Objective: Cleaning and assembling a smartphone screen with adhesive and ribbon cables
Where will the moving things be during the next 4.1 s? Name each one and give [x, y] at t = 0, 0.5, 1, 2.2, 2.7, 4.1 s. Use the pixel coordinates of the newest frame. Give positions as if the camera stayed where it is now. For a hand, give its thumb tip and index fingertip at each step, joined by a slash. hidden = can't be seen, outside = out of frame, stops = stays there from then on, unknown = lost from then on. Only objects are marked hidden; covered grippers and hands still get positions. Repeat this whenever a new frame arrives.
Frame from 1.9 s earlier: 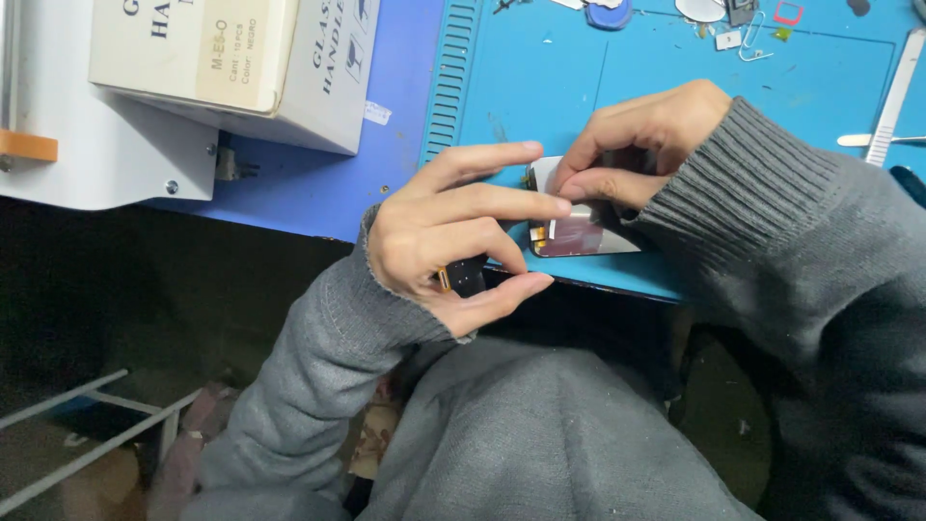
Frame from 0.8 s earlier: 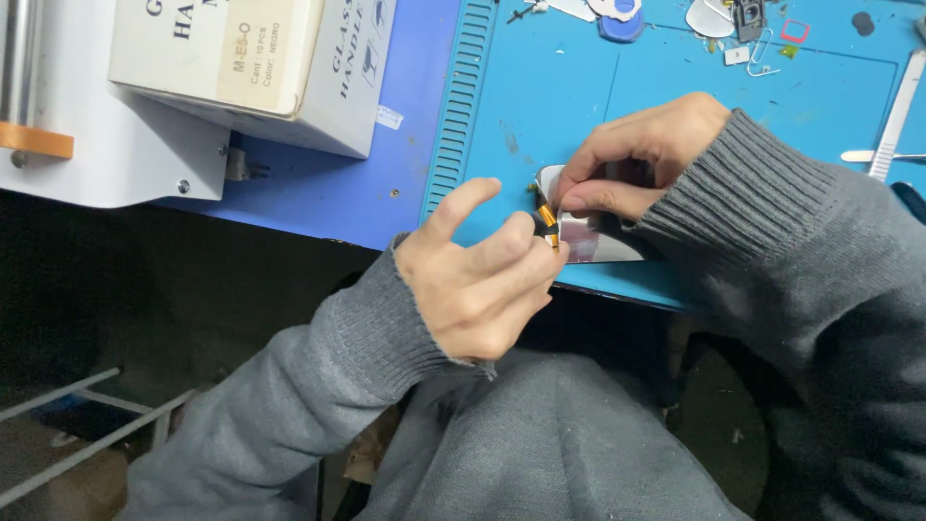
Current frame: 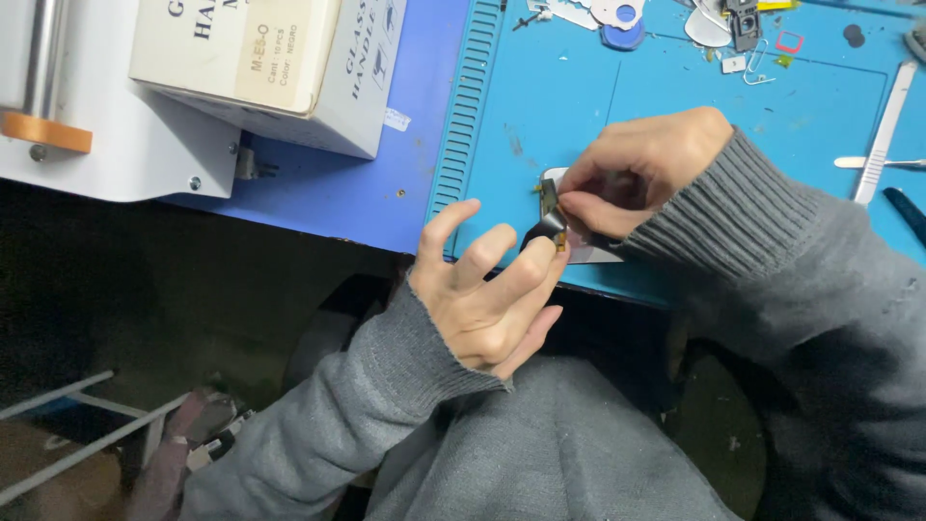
smartphone screen with ribbon cable: [615, 203] [648, 207] [651, 205] [655, 196] [654, 201] [651, 217]
left hand: [553, 301]/[561, 251] [557, 286]/[548, 278] [550, 287]/[556, 258] [551, 268]/[572, 249] [521, 280]/[555, 244] [507, 286]/[542, 250]
right hand: [568, 193]/[565, 198] [574, 189]/[575, 201] [572, 178]/[582, 192] [584, 220]/[569, 204] [575, 222]/[587, 242] [583, 230]/[587, 230]

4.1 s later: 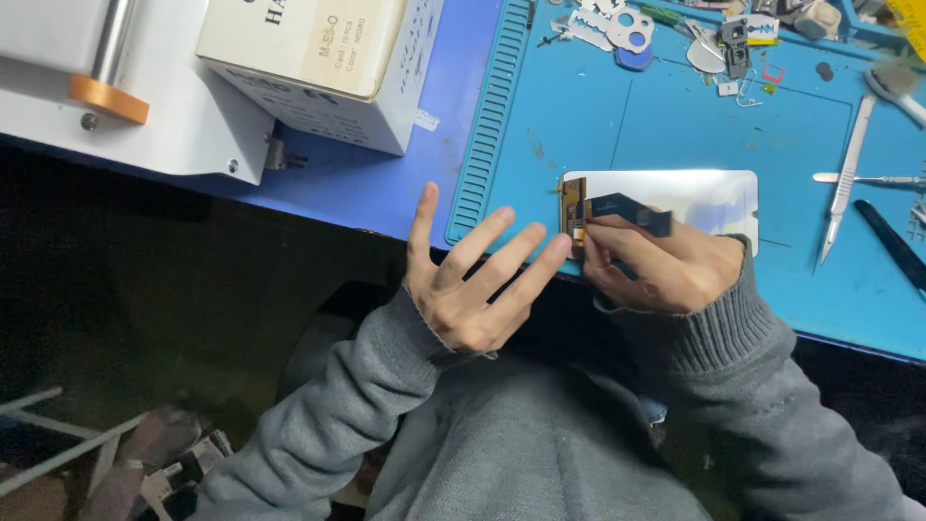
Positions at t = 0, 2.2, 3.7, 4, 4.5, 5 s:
smartphone screen with ribbon cable: [660, 214] [660, 216] [851, 133] [820, 127] [783, 134] [768, 133]
left hand: [531, 273]/[563, 241] [571, 243]/[573, 181] [752, 201]/[748, 15] [759, 159]/[761, 137] [735, 170]/[703, 159] [728, 164]/[727, 115]
right hand: [593, 230]/[596, 230] [763, 247]/[772, 180] [894, 135]/[871, 142] [773, 197]/[810, 177] [739, 235]/[762, 214] [751, 210]/[773, 193]

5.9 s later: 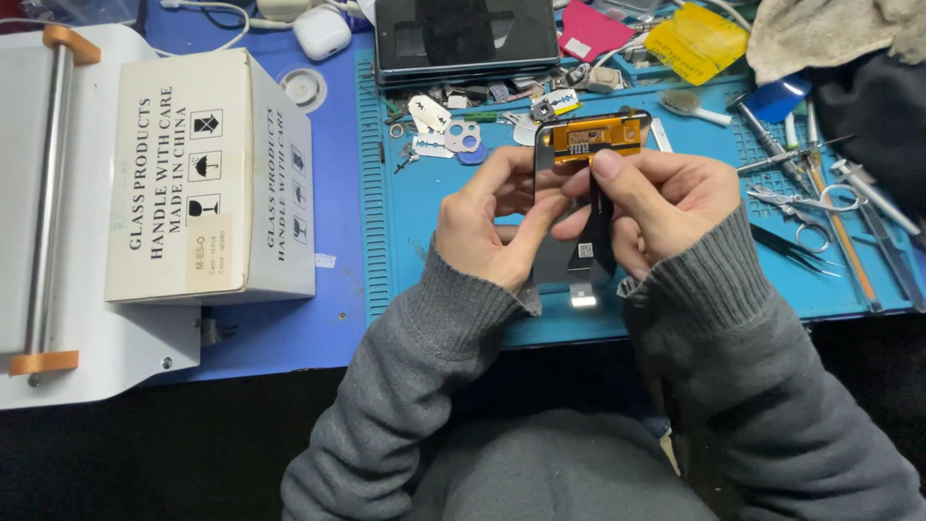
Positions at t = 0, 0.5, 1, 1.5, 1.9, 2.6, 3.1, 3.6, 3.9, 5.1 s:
left hand: [562, 196]/[557, 169] [565, 199]/[557, 172] [568, 199]/[558, 173] [568, 210]/[552, 158] [574, 124]/[583, 105] [605, 117]/[596, 132] [613, 75]/[589, 110] [608, 124]/[598, 121] [603, 131]/[594, 122] [602, 130]/[580, 131]
right hand: [601, 154]/[578, 191] [598, 156]/[581, 197] [591, 172]/[577, 213] [586, 194]/[578, 224] [585, 195]/[580, 228] [580, 196]/[577, 227] [575, 196]/[578, 234] [576, 193]/[577, 226] [570, 183]/[572, 219] [631, 136]/[637, 128]

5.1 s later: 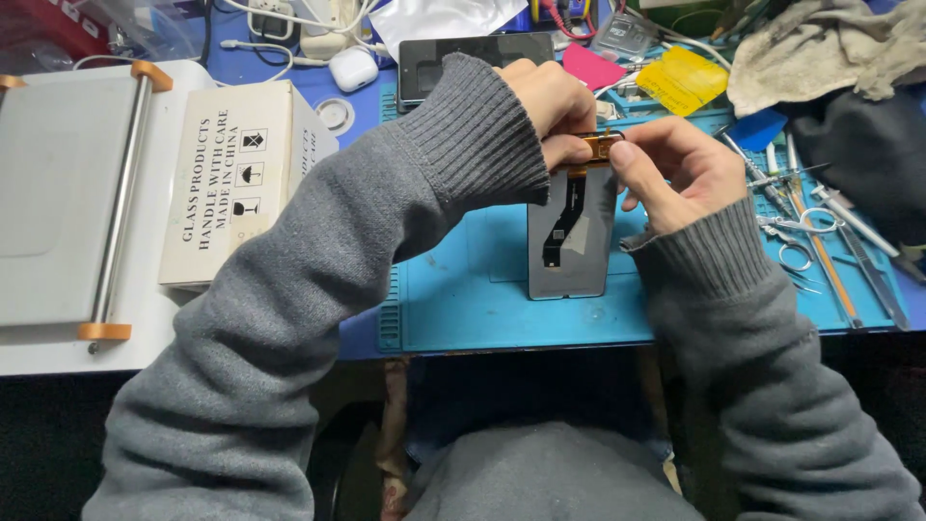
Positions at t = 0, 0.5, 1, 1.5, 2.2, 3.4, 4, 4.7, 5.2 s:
smartphone screen with ribbon cable: [570, 214] [572, 216] [571, 215] [572, 214] [574, 216] [573, 221] [576, 248] [565, 252] [579, 258]
left hand: [586, 148]/[567, 149] [572, 83]/[564, 102] [587, 150]/[568, 152] [583, 145]/[571, 145] [562, 131]/[568, 146] [556, 128]/[566, 147] [568, 143]/[578, 154] [570, 157]/[564, 170] [573, 156]/[569, 171]
right hand: [611, 153]/[618, 147] [601, 145]/[606, 135] [598, 151]/[600, 141] [593, 151]/[599, 154] [594, 146]/[593, 148] [584, 148]/[585, 154] [582, 148]/[583, 166] [587, 175]/[583, 179] [594, 171]/[592, 178]

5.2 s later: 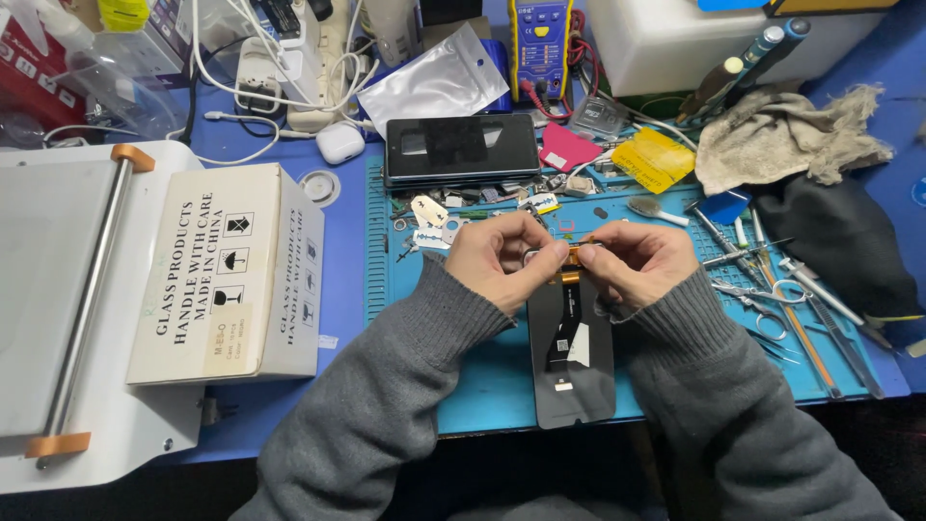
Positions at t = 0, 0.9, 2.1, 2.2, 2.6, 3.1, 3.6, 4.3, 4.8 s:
smartphone screen with ribbon cable: [570, 337] [573, 340] [573, 337] [570, 334] [573, 336] [571, 321] stops
left hand: [561, 242]/[557, 255] [563, 242]/[562, 253] [563, 241]/[565, 250] [562, 238]/[564, 248] [561, 239]/[563, 247] [564, 251]/[560, 233] [556, 251]/[567, 222] [552, 256]/[564, 224] [549, 257]/[563, 225]
right hand: [579, 250]/[577, 256] [582, 251]/[579, 253] [570, 261]/[575, 253] [572, 262]/[575, 252] [569, 263]/[573, 251] [579, 246]/[582, 238] stops

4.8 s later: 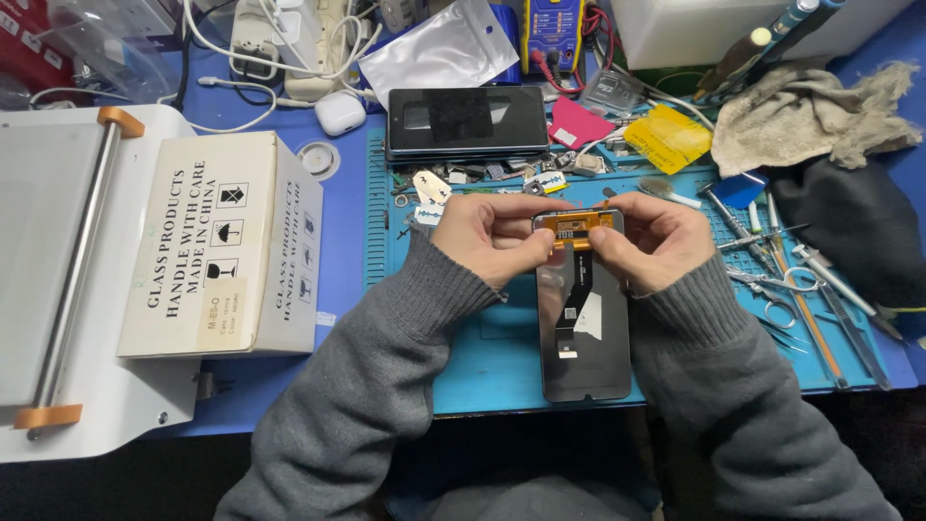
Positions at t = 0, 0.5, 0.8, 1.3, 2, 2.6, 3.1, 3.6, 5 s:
smartphone screen with ribbon cable: [583, 305] [583, 308] [581, 306] [575, 305] [584, 206] [529, 319] [525, 330] stops
dirty beige cleaning cloth: [806, 119] [806, 119] [806, 119] [806, 119] [806, 119] [806, 119] [888, 91] outside outside
left hand: [557, 237]/[572, 204] [556, 241]/[573, 205] [558, 236]/[572, 204] [558, 231]/[568, 196] [622, 314]/[612, 188] [554, 331]/[489, 225] [454, 419]/[447, 325] outside outside
right hand: [590, 226]/[593, 215] [595, 229]/[593, 218] [596, 225]/[592, 213] [596, 225]/[595, 221] [635, 310]/[634, 282] [745, 196]/[758, 173] [873, 106]/[903, 108] outside [748, 513]/[715, 475]

